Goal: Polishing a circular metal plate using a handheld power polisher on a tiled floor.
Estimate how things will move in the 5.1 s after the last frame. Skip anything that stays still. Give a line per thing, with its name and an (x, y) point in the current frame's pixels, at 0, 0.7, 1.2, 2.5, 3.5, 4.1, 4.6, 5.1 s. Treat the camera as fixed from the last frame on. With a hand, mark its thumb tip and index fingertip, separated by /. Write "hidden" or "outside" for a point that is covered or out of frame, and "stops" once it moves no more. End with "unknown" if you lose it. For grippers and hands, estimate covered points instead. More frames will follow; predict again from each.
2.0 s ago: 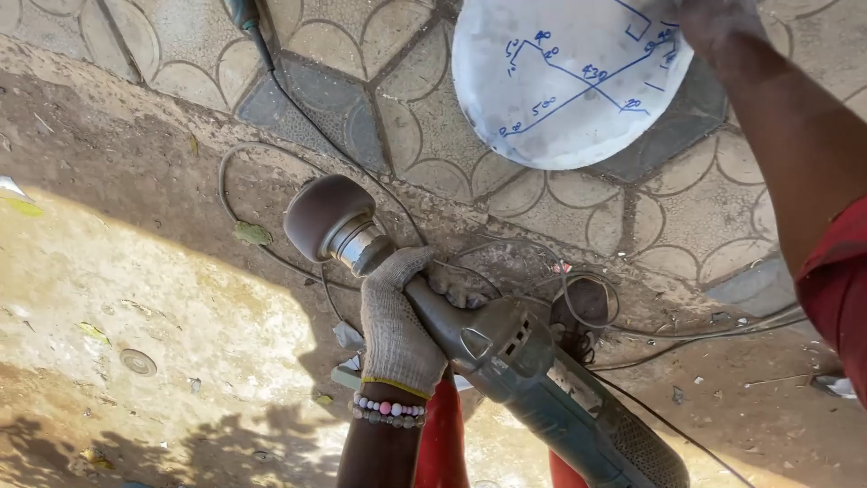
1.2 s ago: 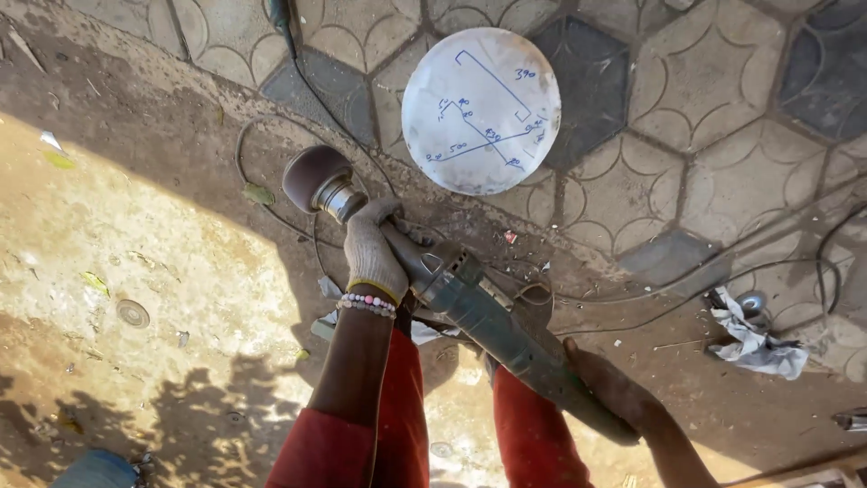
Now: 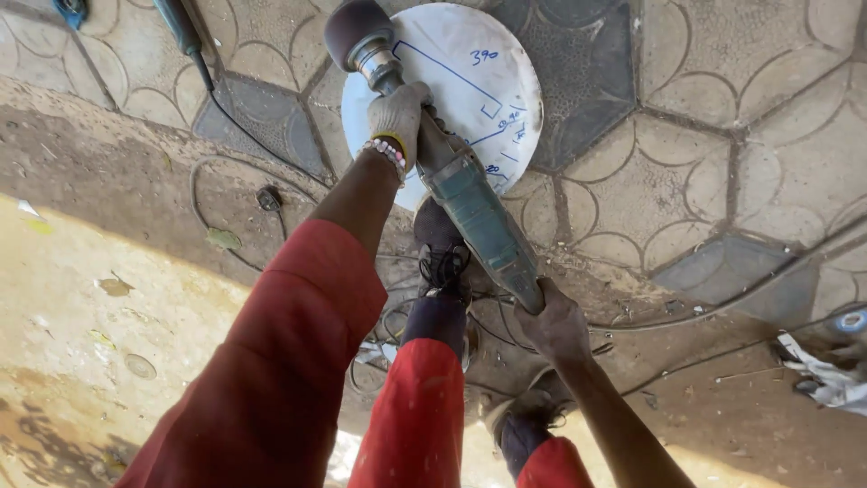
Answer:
teal handheld power polisher: (447, 168) (424, 157) (466, 150) (449, 153) (491, 169) (472, 170) (397, 183) (500, 175)
left hand: (424, 98)/(424, 101) (397, 75)/(395, 81) (456, 56)/(448, 62) (429, 68)/(432, 75) (490, 74)/(482, 74) (469, 88)/(465, 84) (358, 114)/(362, 108) (499, 85)/(495, 84)
right hand: (518, 302)/(530, 294) (482, 303)/(500, 278) (497, 308)/(514, 293) (493, 321)/(511, 306) (510, 334)/(525, 322) (501, 334)/(521, 315) (466, 328)/(481, 313) (511, 335)/(527, 322)

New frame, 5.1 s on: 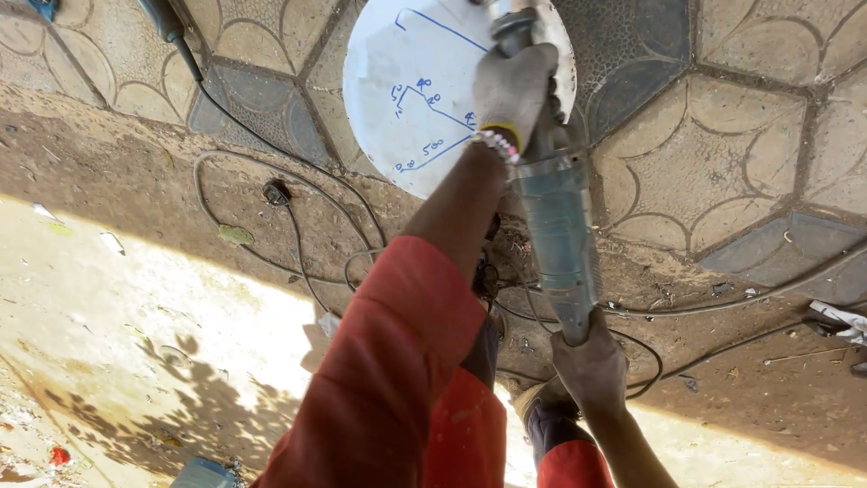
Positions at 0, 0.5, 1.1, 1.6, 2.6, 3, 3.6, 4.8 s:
teal handheld power polisher: (550, 165) (494, 173) (443, 186) (558, 181) (479, 198) (514, 192) (441, 203) (547, 200)
left hand: (554, 64)/(547, 61) (477, 77)/(468, 83) (404, 100)/(402, 96) (568, 75)/(560, 73) (455, 103)/(447, 104) (496, 99)/(489, 96) (408, 124)/(406, 126) (544, 105)/(538, 101)
right hand: (561, 335)/(577, 319) (541, 339)/(556, 326) (520, 335)/(528, 316) (568, 350)/(578, 341) (538, 348)/(553, 336) (553, 360)/(568, 341) (516, 358)/(525, 333) (576, 372)/(593, 354)

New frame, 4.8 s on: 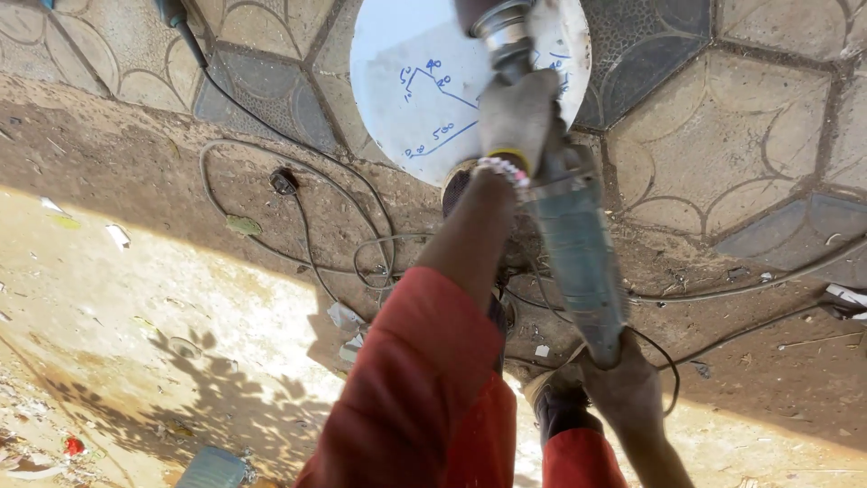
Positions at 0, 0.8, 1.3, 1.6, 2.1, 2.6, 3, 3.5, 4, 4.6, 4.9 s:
teal handheld power polisher: (558, 187) (590, 189) (524, 185) (591, 192) (449, 191) (540, 163) (468, 162) (490, 141) (537, 145) (481, 146) (492, 162)
left hand: (557, 89)/(550, 85) (601, 83)/(585, 76) (514, 89)/(505, 87) (601, 96)/(593, 87) (415, 114)/(406, 113) (536, 64)/(527, 67) (428, 82)/(428, 74) (473, 32)/(472, 37) (561, 43)/(549, 32) (494, 37)/(485, 36) (492, 72)/(480, 60)
right hand: (587, 360)/(603, 342) (599, 364)/(611, 354) (563, 351)/(574, 338) (591, 368)/(604, 349) (523, 350)/(529, 324) (576, 334)/(591, 315) (532, 324)/(546, 303) (530, 328)/(552, 305) (507, 359)/(524, 353) (486, 352)/(505, 343) (516, 342)/(533, 327)

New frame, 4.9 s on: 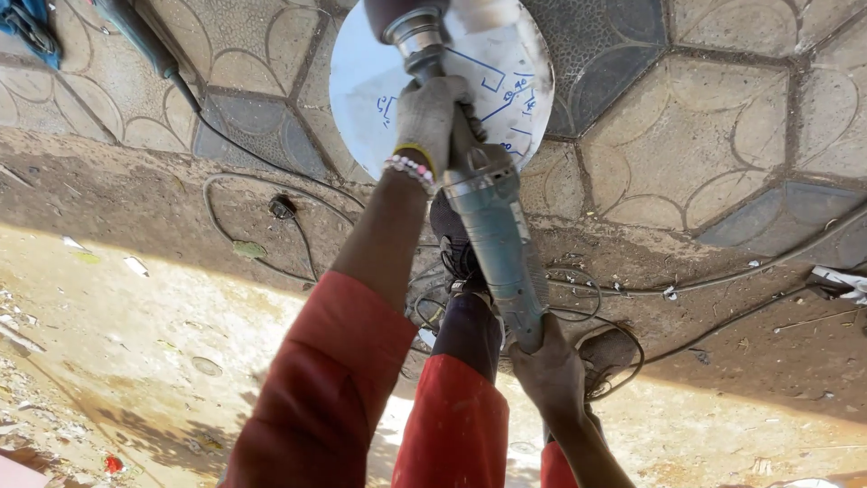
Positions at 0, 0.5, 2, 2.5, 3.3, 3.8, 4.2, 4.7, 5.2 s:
teal handheld power polisher: (478, 180) (556, 202) (536, 205) (471, 210) (436, 204) (551, 208) (544, 210) (449, 219) (592, 206)
left hand: (469, 101)/(458, 90) (573, 113)/(569, 101) (512, 123)/(508, 120) (435, 130)/(434, 132) (389, 145)/(388, 150) (530, 129)/(521, 123) (529, 129)/(519, 121) (404, 157)/(400, 154) (580, 117)/(577, 117)
right hand: (518, 346)/(533, 331) (540, 356)/(554, 352) (579, 359)/(598, 341) (545, 355)/(557, 333) (547, 327)/(556, 306) (598, 361)/(614, 346) (581, 361)/(596, 355) (543, 356)/(551, 337) (616, 371)/(626, 368)

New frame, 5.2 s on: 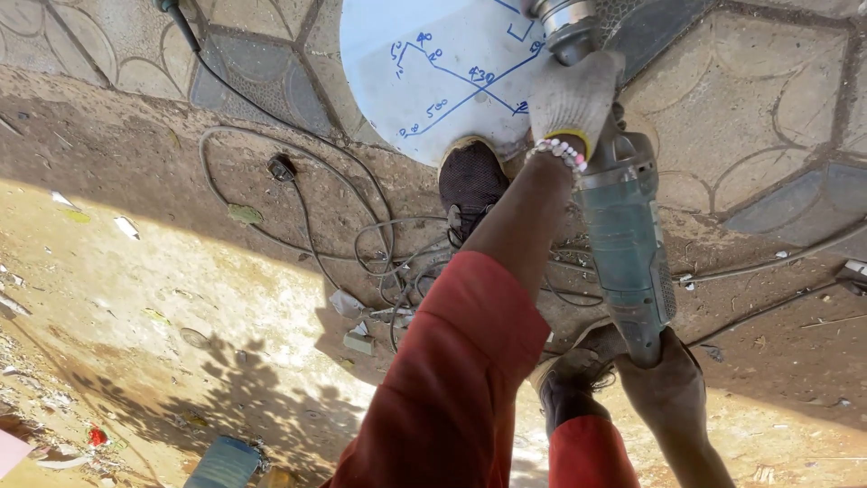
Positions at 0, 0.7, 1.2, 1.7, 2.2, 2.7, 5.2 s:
teal handheld power polisher: (616, 179) (505, 192) (567, 186) (483, 192) (593, 174) (449, 184) (551, 202)
left hand: (615, 72)/(612, 72) (478, 101)/(465, 103) (554, 88)/(543, 85) (440, 107)/(432, 106) (588, 83)/(583, 74) (405, 116)/(392, 116) (512, 101)/(519, 110)
right hand: (627, 361)/(637, 359) (579, 354)/(590, 338) (605, 359)/(621, 342) (567, 350)/(579, 330) (621, 362)/(635, 356) (550, 336)/(559, 308) (666, 414)/(741, 391)

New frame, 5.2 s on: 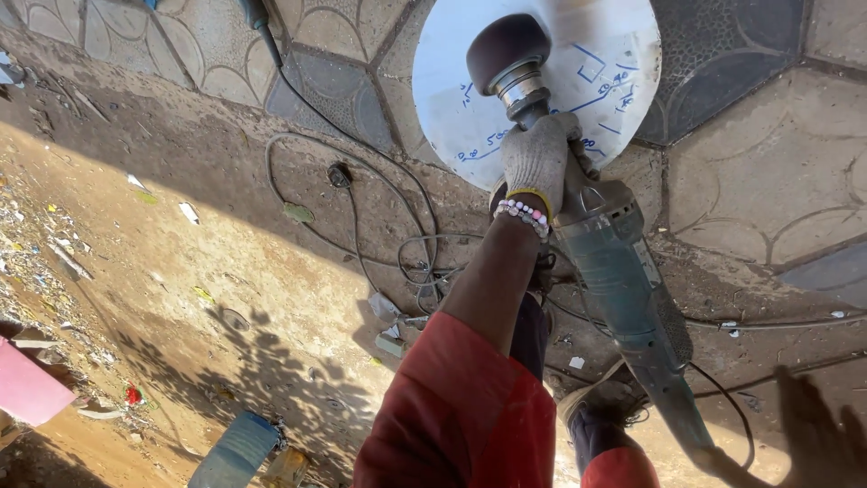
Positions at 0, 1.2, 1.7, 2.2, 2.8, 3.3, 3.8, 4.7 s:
teal handheld power polisher: (597, 228) (536, 195) (596, 194) (527, 183) (567, 180) (501, 194) (510, 204) (678, 229)
left hand: (568, 128)/(574, 135) (497, 112)/(503, 109) (586, 94)/(579, 93) (495, 101)/(494, 98) (549, 85)/(543, 85) (470, 112)/(467, 112) (483, 129)/(484, 128) (697, 115)/(695, 114)
right hand: (694, 450)/(778, 436) (594, 352)/(611, 338) (619, 362)/(638, 352) (593, 347)/(608, 330) (598, 353)/(624, 334) (656, 397)/(708, 303) outside/(828, 427) (667, 390)/(686, 392)

